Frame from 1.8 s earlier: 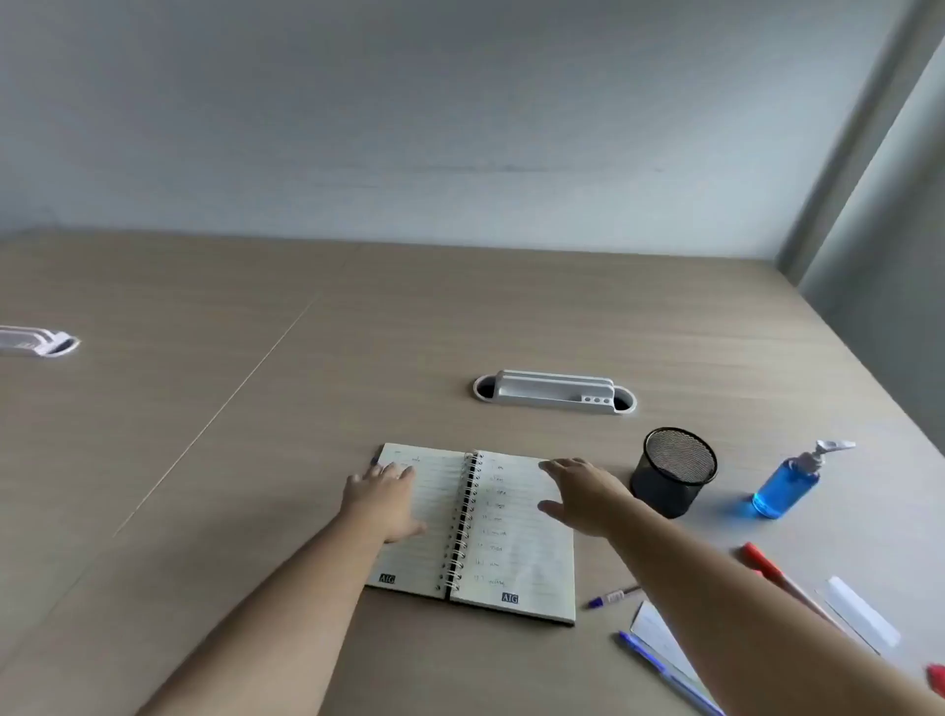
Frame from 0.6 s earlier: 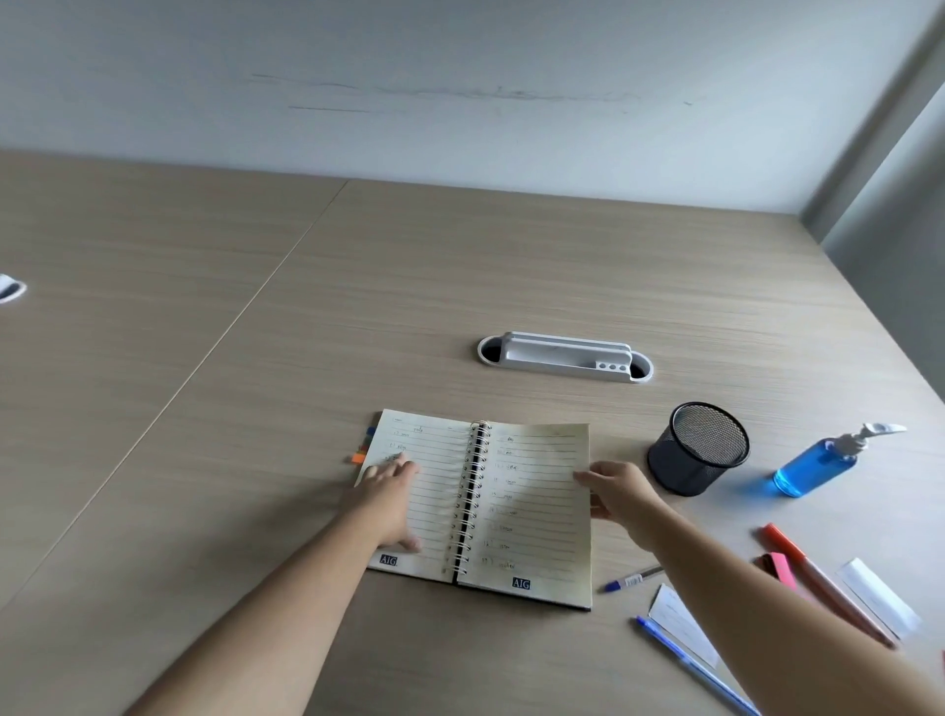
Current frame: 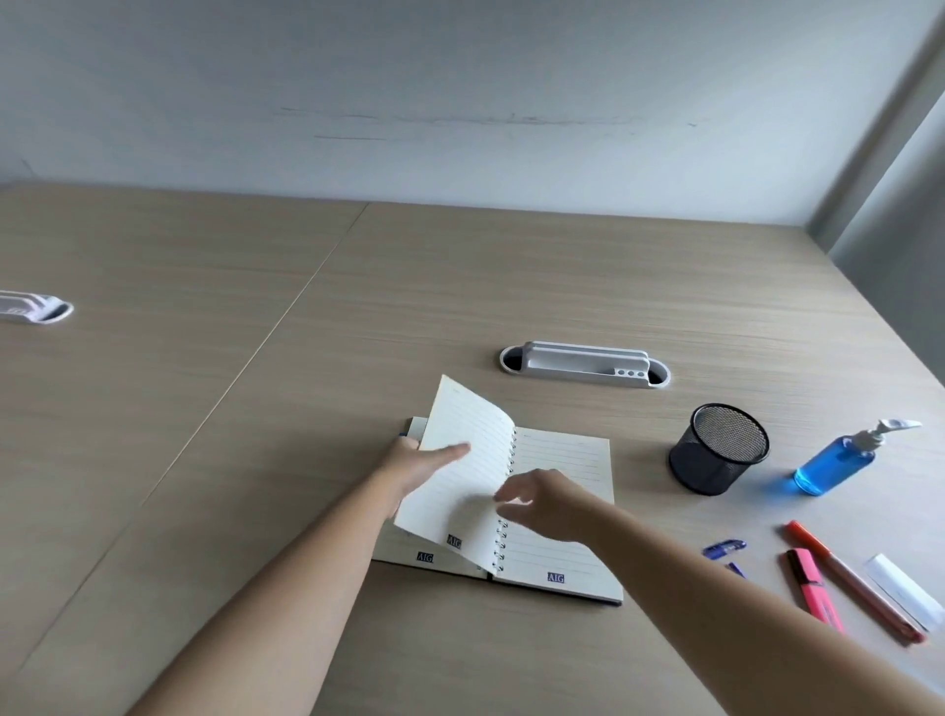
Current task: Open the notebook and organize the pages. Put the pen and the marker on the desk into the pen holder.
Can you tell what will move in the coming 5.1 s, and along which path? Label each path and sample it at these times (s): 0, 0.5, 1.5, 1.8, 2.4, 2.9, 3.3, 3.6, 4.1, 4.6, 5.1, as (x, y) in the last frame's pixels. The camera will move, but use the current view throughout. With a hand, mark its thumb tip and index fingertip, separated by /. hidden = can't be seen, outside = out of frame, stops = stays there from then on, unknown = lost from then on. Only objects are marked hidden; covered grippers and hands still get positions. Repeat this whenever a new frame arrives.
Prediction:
spiral notebook: (502, 505) (492, 498) (497, 494) (496, 504) (521, 435) (507, 427) stops
clear pen with blue grip: (709, 554) (709, 554) (709, 554) (709, 554) (709, 554) (709, 554) (710, 563) (716, 602) (732, 425) (729, 409) (730, 421)
blue ballpoint pen: (730, 650) (730, 650) (730, 650) (730, 650) (730, 650) (730, 650) (711, 652) (774, 661) (834, 435) (753, 428) (743, 440)
left hand: (467, 444)/(434, 451) (399, 492)/(383, 488) (452, 586)/(461, 492) (449, 565)/(456, 499) (491, 481)/(484, 431) (567, 518)/(567, 479) (653, 575)/(632, 562) (639, 619)/(636, 624) (729, 472)/(732, 488) (733, 409)/(727, 409) (733, 412)/(733, 396)
right hand: (498, 502)/(493, 498) (549, 539)/(554, 466) (542, 564)/(548, 504) (549, 586)/(555, 515) (578, 496)/(580, 438) (696, 535)/(694, 529) (734, 663)/(726, 654) (782, 691)/(792, 686) (819, 425)/(825, 440) (744, 428)/(743, 422) (820, 431)/(809, 417)

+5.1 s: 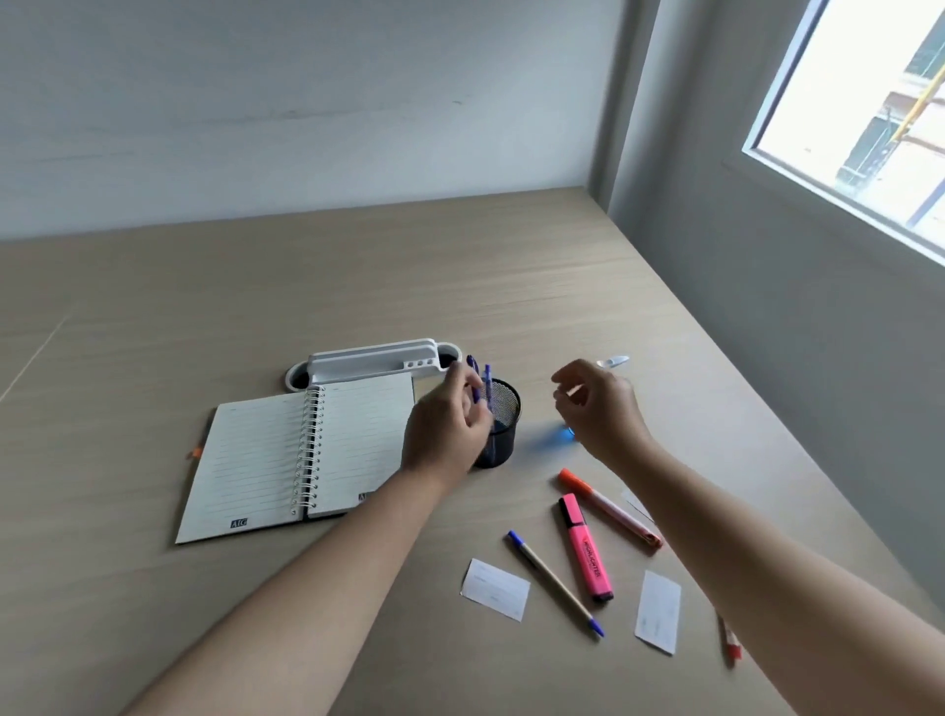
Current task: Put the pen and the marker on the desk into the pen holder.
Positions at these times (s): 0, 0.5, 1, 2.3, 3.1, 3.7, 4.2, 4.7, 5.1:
tan pen with blue ends: (557, 583) (567, 595) (528, 547) hidden (526, 421) hidden hidden hidden hidden
pink highlighter: (585, 548) (591, 557) (598, 522) (514, 414) stops
orange-capped marker: (610, 508) (610, 508) (610, 508) (610, 508) (635, 535) (518, 369) (475, 407) (457, 347) (457, 347)
red-capped marker: (729, 638) (729, 638) (729, 638) (729, 638) (770, 631) (596, 387) (518, 411) (496, 348) (496, 348)
left hand: (477, 400)/(474, 384) (530, 566)/(529, 549) (512, 499)/(516, 495) (531, 411)/(537, 407) (599, 521)/(597, 515) (510, 302)/(506, 321) (476, 377)/(464, 380) (476, 431)/(469, 440) (470, 413)/(466, 408)
right hand: (562, 397)/(554, 385) (599, 564)/(611, 555) (598, 546)/(602, 537) (652, 437)/(644, 434) (737, 568)/(752, 574) (598, 340)/(591, 337) (511, 396)/(515, 389) (540, 426)/(540, 429) (519, 407)/(525, 405)

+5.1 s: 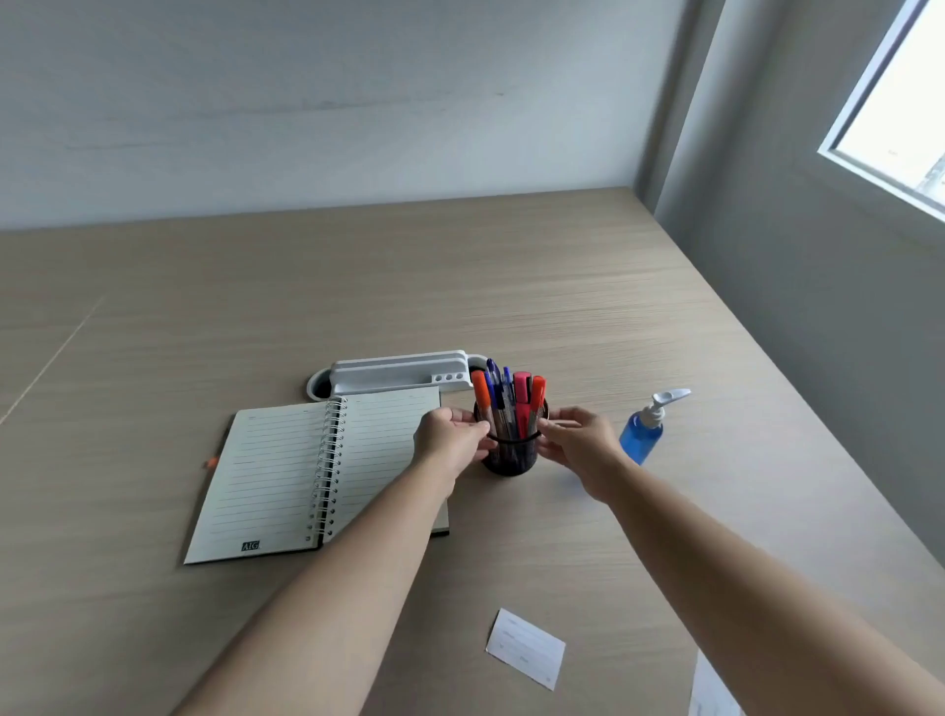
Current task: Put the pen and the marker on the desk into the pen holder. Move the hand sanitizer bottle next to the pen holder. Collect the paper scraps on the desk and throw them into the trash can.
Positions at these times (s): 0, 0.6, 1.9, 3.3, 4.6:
black mesh pen holder: (511, 437) (482, 393) (504, 393) stops
blue hand sanitizer pump bottle: (639, 437) (639, 437) (642, 406) (759, 595) (759, 595)
white paper scrap: (526, 648) (526, 648) (526, 648) (510, 579) (574, 543)
white paper scrap: (712, 691) (712, 691) (712, 691) (712, 691) (617, 582)
left hand: (484, 427)/(480, 422) (460, 382)/(452, 378) (637, 373)/(636, 366) (546, 601)/(474, 559) (587, 580)/(582, 553)
right hand: (537, 423)/(543, 421) (503, 378)/(510, 376) (623, 427)/(622, 400) (680, 627)/(696, 569) (640, 565)/(647, 552)

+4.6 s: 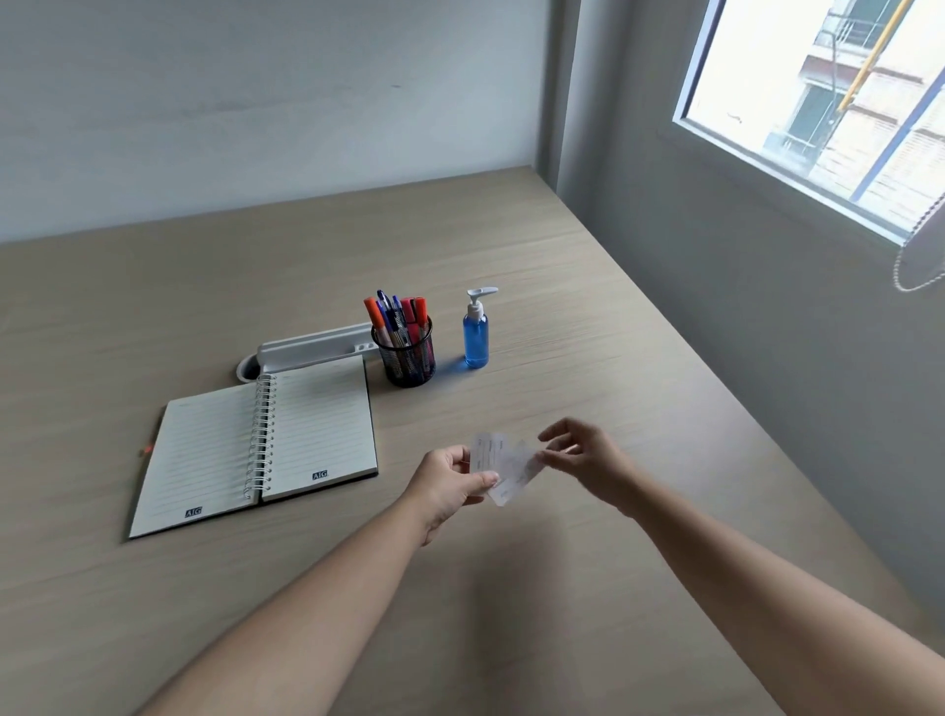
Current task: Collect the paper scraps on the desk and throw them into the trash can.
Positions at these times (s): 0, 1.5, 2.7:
white paper scrap: (489, 458) (623, 540) outside
white paper scrap: (515, 472) (646, 565) outside
white paper scrap: hidden (793, 665) outside
left hand: (495, 478)/(492, 460) (622, 561)/(617, 554) outside
right hand: (535, 459)/(540, 447) (779, 630)/(784, 646) outside

